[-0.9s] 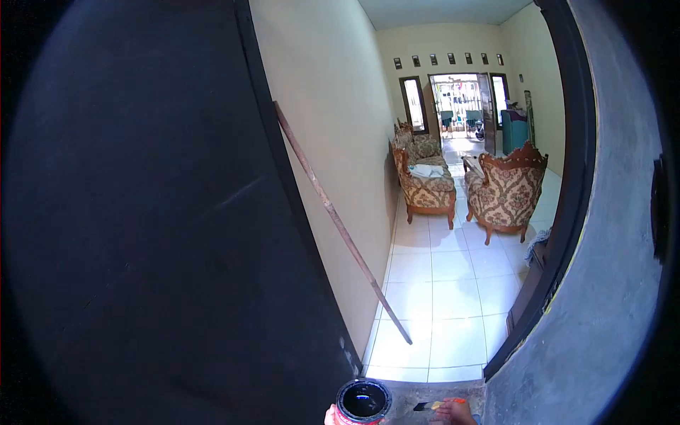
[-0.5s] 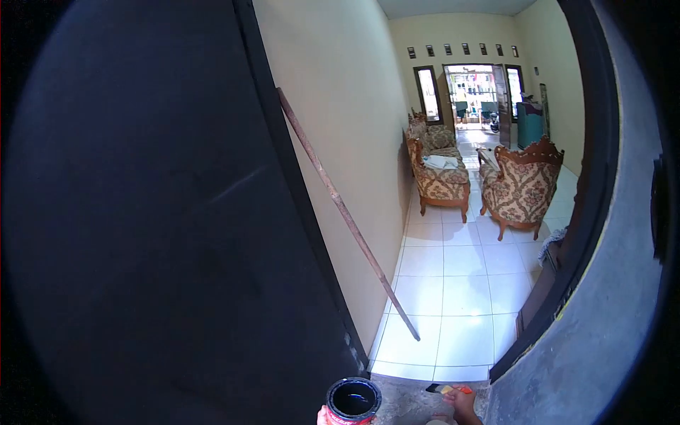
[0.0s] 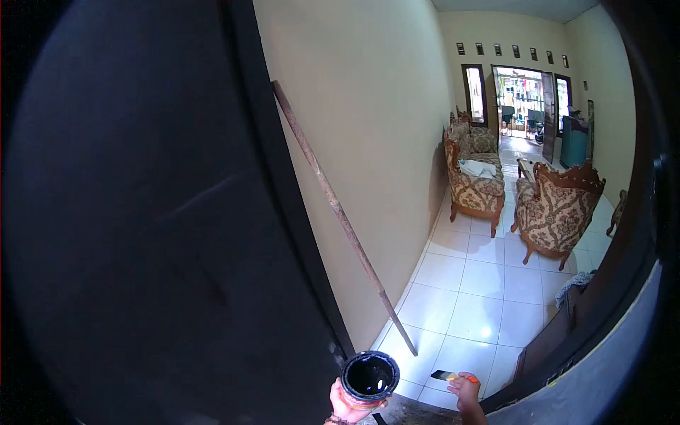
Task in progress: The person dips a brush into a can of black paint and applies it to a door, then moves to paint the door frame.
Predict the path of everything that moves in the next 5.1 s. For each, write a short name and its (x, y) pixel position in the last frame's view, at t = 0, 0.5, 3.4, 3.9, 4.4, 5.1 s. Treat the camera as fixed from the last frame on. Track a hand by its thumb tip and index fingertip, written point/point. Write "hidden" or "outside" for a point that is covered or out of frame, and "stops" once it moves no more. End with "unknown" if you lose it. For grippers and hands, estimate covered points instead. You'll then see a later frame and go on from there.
open can of black paint: (369, 380) (389, 369) hidden hidden hidden (332, 412)
paintbrush with orange handle: (453, 377) (465, 379) hidden hidden hidden outside
left hand: (342, 374)/(368, 363) (379, 364)/(401, 360) unknown
right hand: (456, 379)/(459, 374) (470, 380)/(472, 375) unknown

